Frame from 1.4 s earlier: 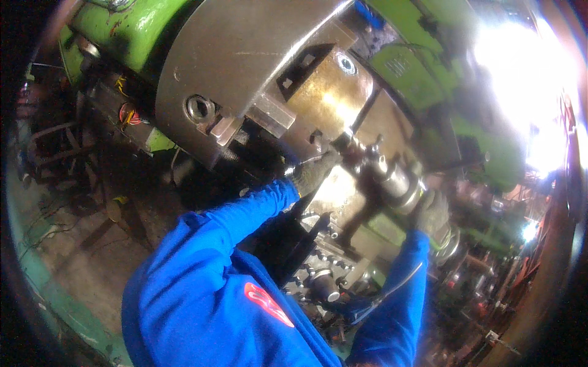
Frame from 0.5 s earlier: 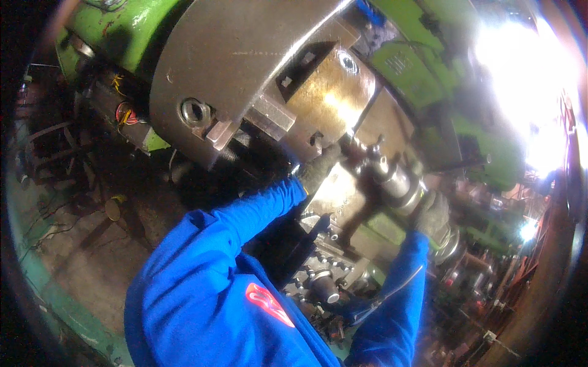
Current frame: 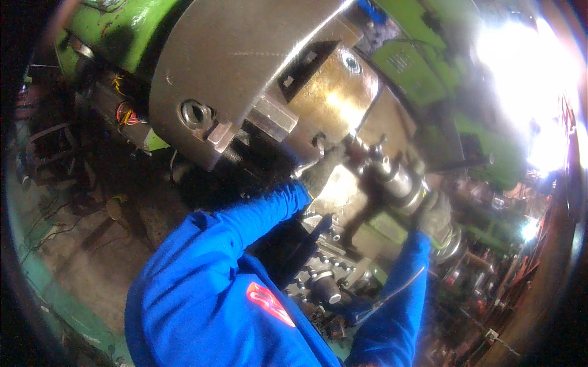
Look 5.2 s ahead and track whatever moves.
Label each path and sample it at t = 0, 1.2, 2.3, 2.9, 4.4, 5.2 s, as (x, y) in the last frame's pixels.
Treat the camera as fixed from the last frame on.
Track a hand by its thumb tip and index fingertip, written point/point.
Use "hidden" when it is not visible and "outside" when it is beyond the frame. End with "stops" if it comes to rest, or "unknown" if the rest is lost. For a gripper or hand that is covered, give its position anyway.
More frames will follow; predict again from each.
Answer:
small steel wrench: (307, 166) (314, 173) (327, 182) (336, 183) (342, 176) (349, 176)
left hand: (340, 165)/(348, 154) (345, 156)/(347, 150) (339, 154)/(339, 153) (338, 157)/(338, 150) (357, 153)/(364, 147) (353, 153)/(361, 147)
right hand: (434, 192)/(436, 188) (435, 192)/(437, 189) (444, 206)/(448, 199) (342, 196)/(335, 189) (340, 182)/(328, 182) (347, 190)/(336, 187)

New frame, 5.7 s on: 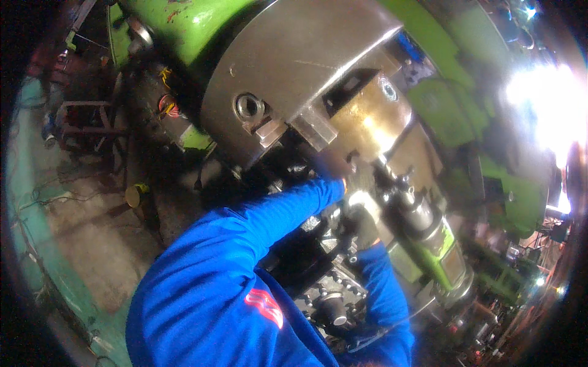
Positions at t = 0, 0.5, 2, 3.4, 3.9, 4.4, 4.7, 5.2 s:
small steel wrench: (355, 240) (353, 241) (349, 246) hidden (340, 215) (342, 228) hidden hidden
left hand: (376, 177)/(382, 175) (376, 176)/(383, 172) (371, 191)/(368, 186) (376, 186)/(374, 181) (357, 175)/(357, 169) (308, 209)/(312, 205) (312, 210)/(316, 204) (296, 212)/(300, 207)
right hand: (349, 208)/(342, 210) (338, 211)/(336, 209) (338, 225)/(343, 199) (353, 206)/(342, 199) (357, 192)/(350, 188) (365, 223)/(366, 210) (413, 228)/(423, 214) (426, 207)/(428, 195)

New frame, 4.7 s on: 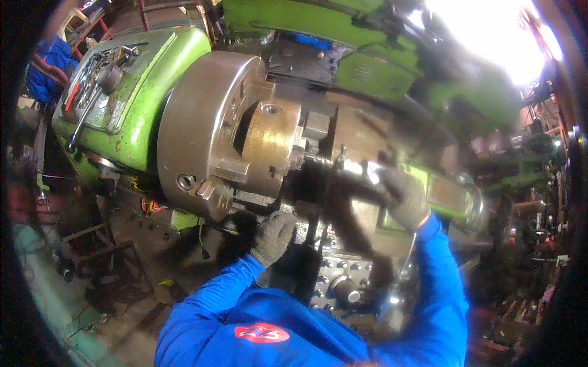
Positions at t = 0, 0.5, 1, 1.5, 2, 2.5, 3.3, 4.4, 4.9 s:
left hand: (292, 225)/(294, 219) (281, 233)/(283, 228) (286, 235)/(287, 230) (338, 206)/(340, 194) (255, 221)/(258, 211) (139, 141)/(129, 126) (151, 117)/(140, 99) (139, 103)/(132, 88) unknown
right hand: (374, 192)/(375, 176) (375, 169)/(370, 159) (376, 166)/(367, 157) (378, 175)/(375, 163) (358, 186)/(347, 189) (353, 174)/(346, 170) (387, 167)/(388, 161) (363, 131)/(359, 126) (363, 120)/(353, 111)

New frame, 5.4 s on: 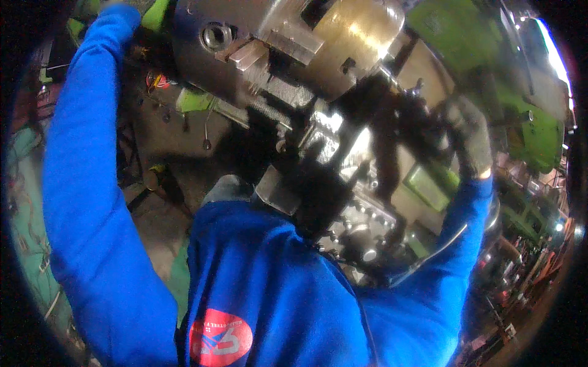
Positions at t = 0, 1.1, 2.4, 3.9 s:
small steel wrench: hidden hidden (409, 175) (392, 125)
right hand: (447, 105)/(442, 102) (424, 83)/(420, 77) (404, 159)/(397, 153) (395, 147)/(390, 133)

